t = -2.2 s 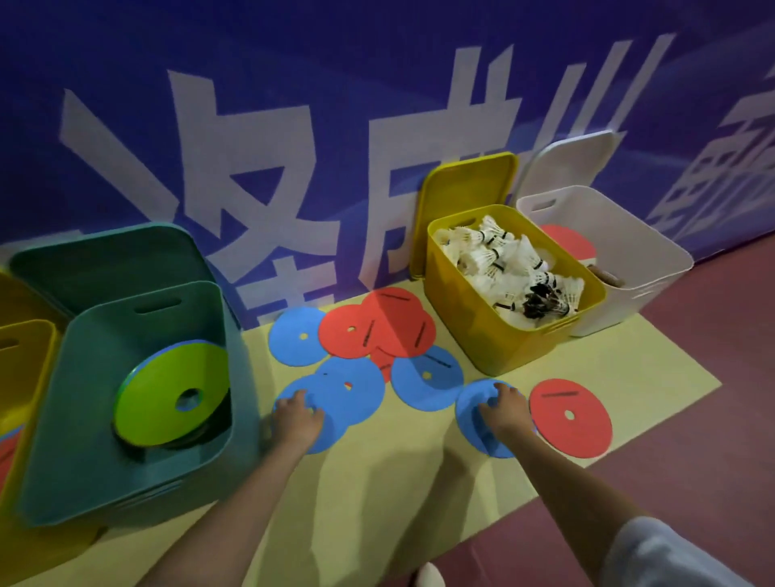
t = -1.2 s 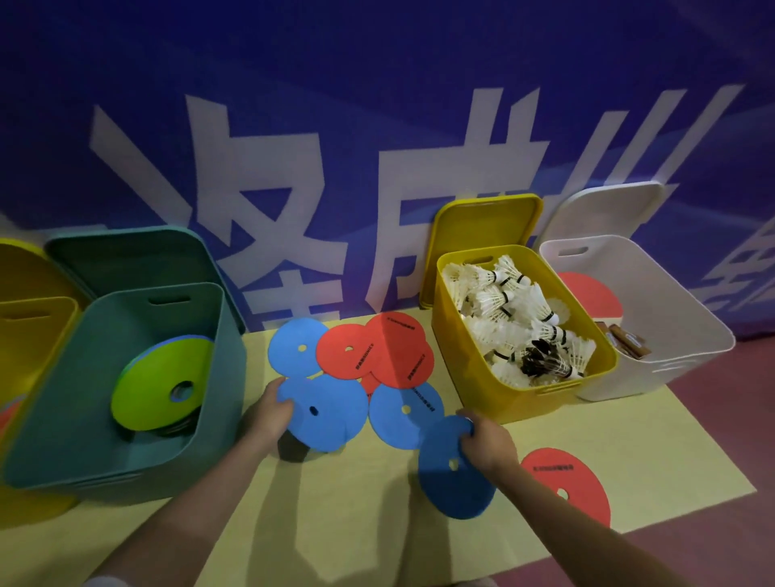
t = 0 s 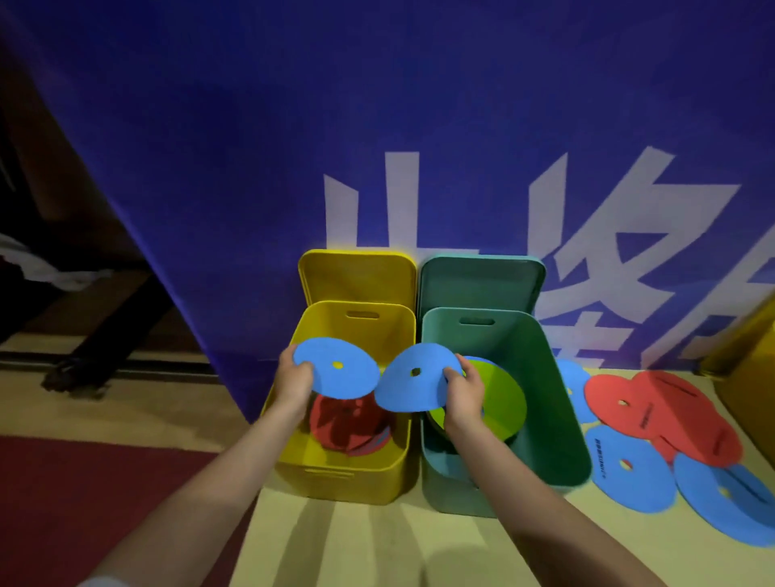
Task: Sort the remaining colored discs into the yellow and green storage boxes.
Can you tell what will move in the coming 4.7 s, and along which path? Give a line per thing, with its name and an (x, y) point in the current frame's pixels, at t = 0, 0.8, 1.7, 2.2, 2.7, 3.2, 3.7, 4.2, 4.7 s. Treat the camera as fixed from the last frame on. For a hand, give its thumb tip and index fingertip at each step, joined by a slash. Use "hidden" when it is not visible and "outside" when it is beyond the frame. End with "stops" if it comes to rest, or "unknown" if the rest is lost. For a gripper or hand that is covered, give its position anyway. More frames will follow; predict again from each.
blue flat disc: (337, 367) (349, 403) hidden hidden hidden hidden hidden hidden hidden
blue flat disc: (417, 376) (399, 352) (342, 397) (348, 408) stops
left hand: (308, 367)/(302, 345) (347, 371)/(317, 365) (288, 348)/(294, 331) (298, 349)/(293, 330) (465, 378)/(478, 363) (683, 475)/(680, 457) (730, 515)/(684, 482) (715, 495)/(677, 460) (709, 496)/(667, 446)
right hand: (446, 371)/(452, 356) (434, 343)/(439, 327) (365, 394)/(375, 379) (354, 366)/(376, 359) (555, 380)/(548, 368) outside outside outside outside

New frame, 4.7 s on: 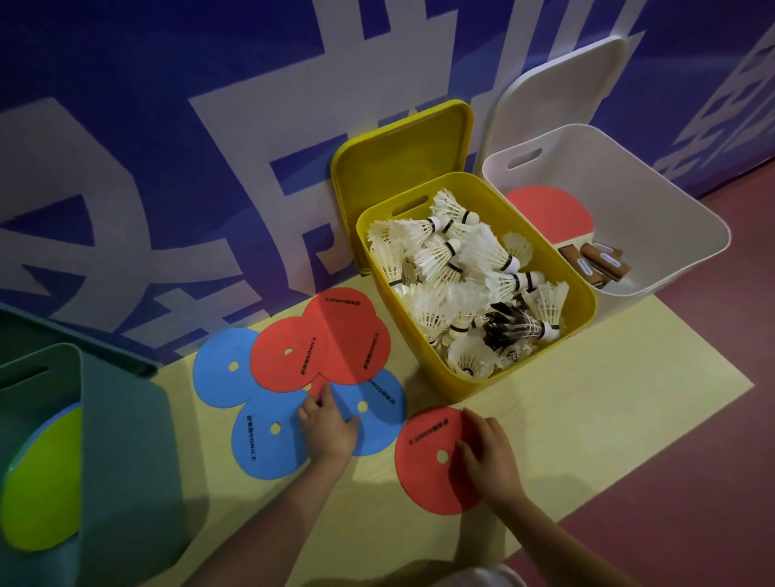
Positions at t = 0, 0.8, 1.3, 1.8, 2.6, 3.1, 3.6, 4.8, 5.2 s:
blue flat disc: (364, 409) (334, 442) (190, 468) outside outside outside stops
red flat disc: (441, 459) (441, 466) (321, 458) outside outside outside outside outside outside
left hand: (359, 418)/(324, 383) (309, 442)/(293, 409) (125, 488)/(115, 443) outside outside outside outside outside (185, 446)/(197, 415)
right hand: (460, 443)/(464, 411) (460, 452)/(457, 419) (354, 454)/(360, 422) (36, 514)/(42, 467) outside outside outside (90, 476)/(94, 451) (321, 424)/(333, 407)

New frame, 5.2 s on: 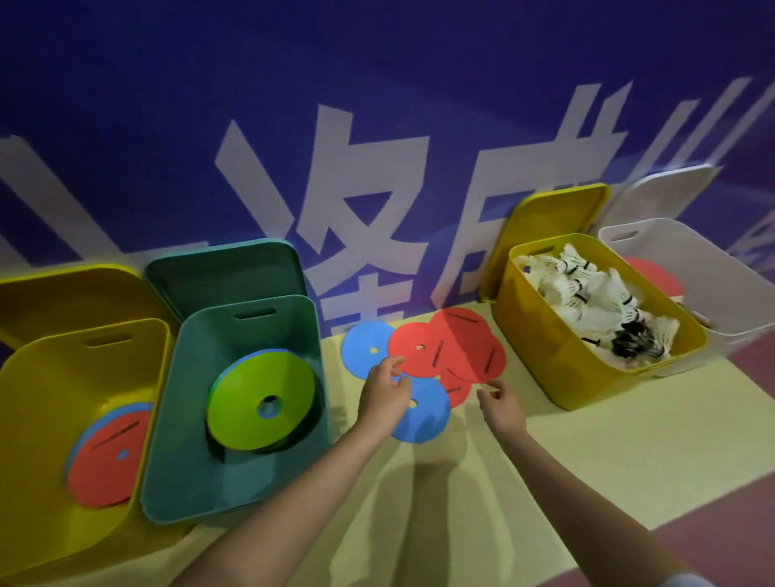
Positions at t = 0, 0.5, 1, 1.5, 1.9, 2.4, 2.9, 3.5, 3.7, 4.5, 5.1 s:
blue flat disc: (417, 408) (414, 407) (414, 411) (417, 430) (362, 384) (121, 418) (94, 436) (118, 454) (134, 461) stops
red flat disc: (476, 356) (472, 354) (471, 375) (482, 401) (451, 364) (227, 377) (200, 397) (199, 400) (189, 400) (75, 438) (102, 461)
left hand: (401, 376)/(404, 358) (417, 389)/(381, 374) (415, 398)/(380, 368) (397, 413)/(391, 391) (333, 367)/(330, 338) (73, 410)/(62, 378) (44, 430)/(39, 409) (90, 425)/(80, 403) (47, 392)/(44, 363) outside outside
right hand: (479, 393)/(483, 385) (467, 352)/(485, 336) (471, 347)/(474, 352) (509, 405)/(511, 381) (481, 383)/(495, 355) (260, 382)/(271, 346) (229, 399)/(244, 368) (229, 401)/(247, 371) (225, 398)/(239, 367) (110, 421)/(128, 388) (62, 408)/(71, 393)

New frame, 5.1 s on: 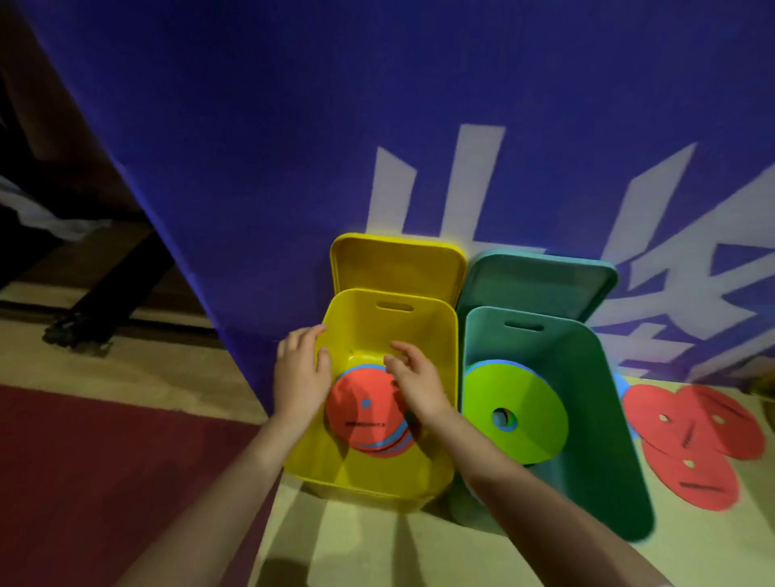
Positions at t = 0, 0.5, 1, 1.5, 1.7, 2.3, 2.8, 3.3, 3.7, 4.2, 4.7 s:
red flat disc: (664, 420) (664, 420) (664, 420) (675, 419) (661, 419) (658, 437) (710, 401) (534, 365) (386, 355) (378, 407) (370, 407)
red flat disc: (721, 421) (721, 421) (721, 421) (723, 421) (692, 423) (736, 440) outside (613, 387) (510, 392) (501, 400) (420, 347)
left hand: (323, 348)/(323, 331) (625, 416)/(639, 389) (700, 438)/(686, 414) (669, 401)/(647, 384) (670, 411)/(630, 382) (650, 431)/(635, 415) (681, 386)/(669, 355) (499, 348)/(489, 315) (354, 353)/(345, 330) (361, 397)/(342, 372) (315, 354)/(312, 331)
right hand: (386, 358)/(388, 347) (677, 444)/(669, 429) outside (750, 438)/(748, 432) (693, 435)/(697, 418) (765, 445)/(762, 424) outside (659, 388)/(667, 356) (547, 400)/(554, 374) (535, 406)/(541, 383) (456, 338)/(461, 312)

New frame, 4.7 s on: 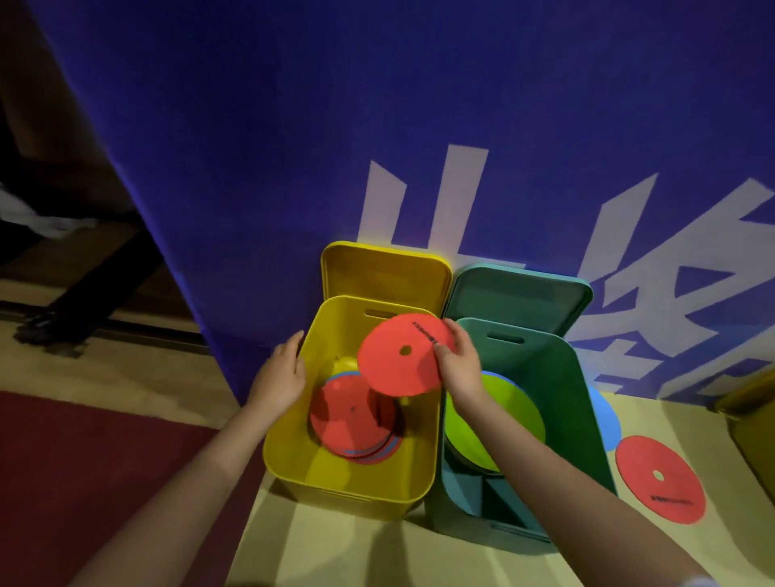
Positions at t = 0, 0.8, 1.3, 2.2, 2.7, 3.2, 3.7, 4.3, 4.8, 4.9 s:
red flat disc: (404, 353) (348, 411) stops
blue flat disc: (604, 419) (604, 419) (604, 419) (591, 415) (568, 419) (606, 416) (608, 349) (393, 360) (372, 396) (368, 401)
red flat disc: (659, 478) (659, 478) (659, 478) (660, 476) (648, 480) (688, 486) (703, 412) (500, 386) (446, 368) (436, 369)
left hand: (301, 358)/(299, 335) (299, 359)/(302, 338) (512, 387)/(524, 366) (606, 411)/(583, 390) (589, 422)/(551, 384) (614, 389)/(604, 370) (602, 327)/(600, 301) (363, 358)/(362, 334) (340, 380)/(351, 358) (335, 384)/(347, 362)
right hand: (438, 346)/(444, 321) (361, 384)/(386, 373) (594, 383)/(592, 370) (679, 472)/(700, 462) (660, 476)/(682, 462) (722, 482)/(719, 464) (747, 429)/(759, 404) (540, 386)/(551, 358) (479, 365)/(489, 338) (469, 363)/(476, 336)

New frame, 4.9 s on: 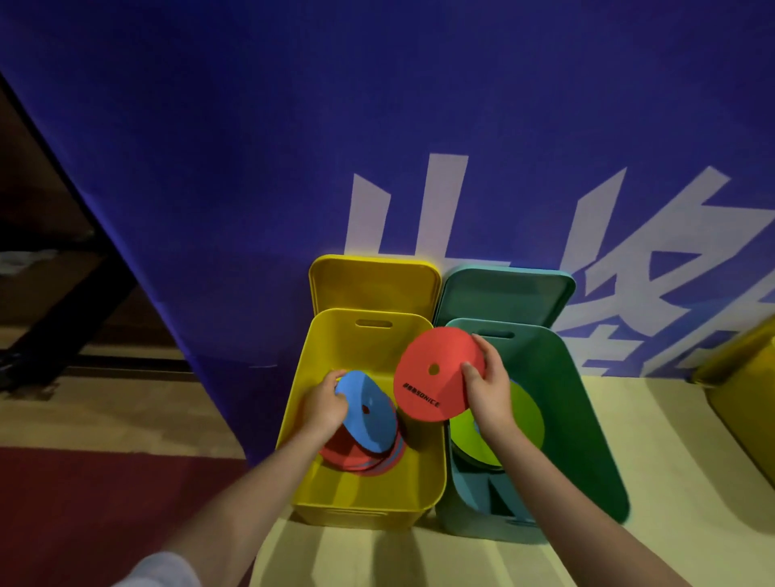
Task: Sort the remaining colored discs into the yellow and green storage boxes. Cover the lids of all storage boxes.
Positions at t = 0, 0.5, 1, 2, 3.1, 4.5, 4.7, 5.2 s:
blue flat disc: (367, 411) (389, 437) (389, 437) (389, 437) (389, 437) hidden hidden hidden
red flat disc: (436, 373) (374, 376) (347, 421) (350, 427) (350, 427) hidden hidden hidden
yellow box lid: (374, 286) (374, 286) (374, 286) (373, 287) (371, 307) (364, 403) (363, 400) (363, 408)
left hand: (334, 398)/(343, 375) (316, 359)/(321, 335) (298, 370)/(300, 348) (319, 278)/(312, 262) (281, 259)/(289, 270) (283, 447)/(288, 407) (290, 421)/(286, 383) (310, 342)/(309, 334)
right hand: (466, 363)/(470, 337) (396, 363)/(398, 335) (367, 420)/(377, 392) (410, 290)/(423, 262) (449, 289)/(445, 320) (423, 476)/(422, 431) (419, 449)/(429, 408) (423, 358)/(435, 331)

